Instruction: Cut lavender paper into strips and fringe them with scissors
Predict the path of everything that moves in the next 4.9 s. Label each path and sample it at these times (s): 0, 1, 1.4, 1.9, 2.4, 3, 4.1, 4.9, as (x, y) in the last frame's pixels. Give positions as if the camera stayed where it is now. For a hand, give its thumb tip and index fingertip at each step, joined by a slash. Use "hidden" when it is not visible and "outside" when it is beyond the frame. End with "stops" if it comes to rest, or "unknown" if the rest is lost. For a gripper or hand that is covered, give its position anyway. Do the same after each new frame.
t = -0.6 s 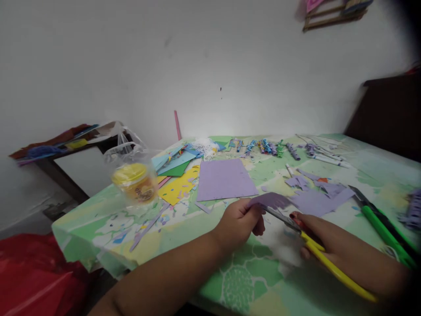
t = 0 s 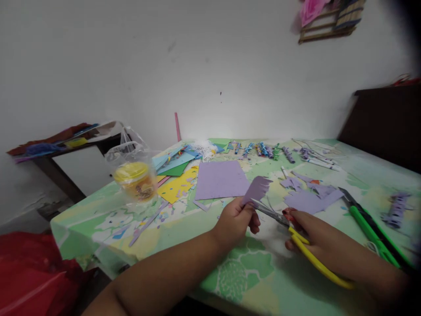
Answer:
fringed lavender paper piece: (257, 190) (266, 190) (262, 189) (261, 189) (259, 188) (261, 187) (256, 195) (261, 194)
right hand: (284, 241)/(280, 225) (287, 242)/(287, 239) (285, 243)/(287, 242) (286, 245)/(279, 229) (284, 245)/(283, 239) (284, 243)/(284, 239) (282, 244)/(278, 229) (280, 242)/(280, 232)

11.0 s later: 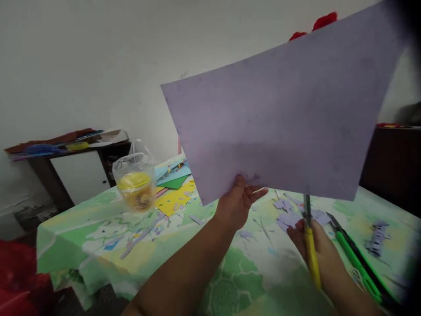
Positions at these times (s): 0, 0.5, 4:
scissors with yellow and red handles: hidden (291, 223) (276, 218)
large lavender paper sheet: (280, 123) (280, 99) (280, 138)
left hand: (243, 172)/(248, 168) (259, 153)/(262, 152) (254, 163)/(253, 161)

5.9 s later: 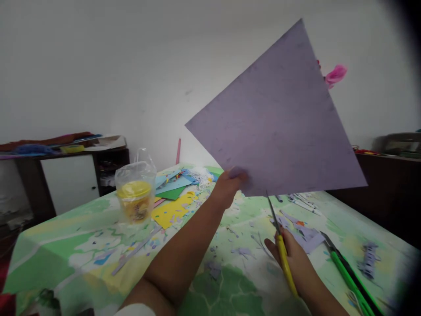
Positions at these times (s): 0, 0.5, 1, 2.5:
large lavender paper sheet: (280, 127) (279, 144) (257, 136) (273, 163)
left hand: (249, 177)/(247, 174) (257, 181)/(254, 178) (247, 174)/(243, 170) (256, 185)/(250, 180)

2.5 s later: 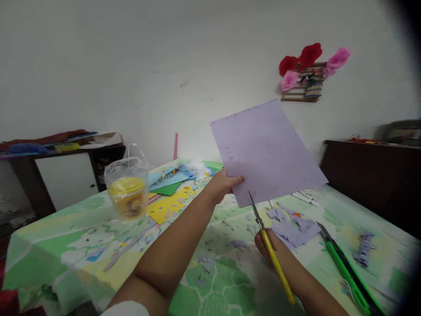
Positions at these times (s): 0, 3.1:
large lavender paper sheet: (266, 154) (306, 159)
left hand: (248, 177)/(244, 172) (262, 182)/(248, 194)

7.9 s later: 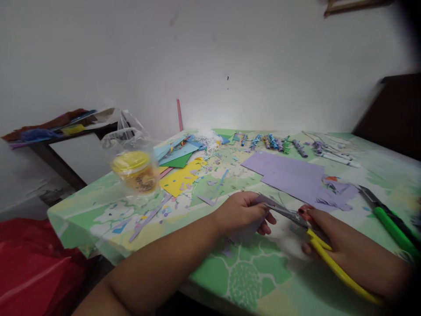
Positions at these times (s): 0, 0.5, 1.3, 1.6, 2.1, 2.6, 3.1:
scissors with yellow and red handles: (310, 232) (309, 236) (312, 242) (312, 242) (316, 241) (319, 240) (317, 237)
small lavender paper strip: (264, 202) (263, 206) (265, 210) (264, 210) (273, 214) (275, 217) (269, 207)
left hand: (273, 208)/(272, 216) (277, 213)/(273, 226) (278, 220)/(277, 233) (276, 222)/(276, 234) (281, 227)/(280, 235) (281, 230)/(280, 235) (273, 214)/(275, 223)
right hand: (299, 241)/(294, 219) (297, 246)/(293, 227) (302, 257)/(299, 239) (300, 255)/(293, 234) unknown

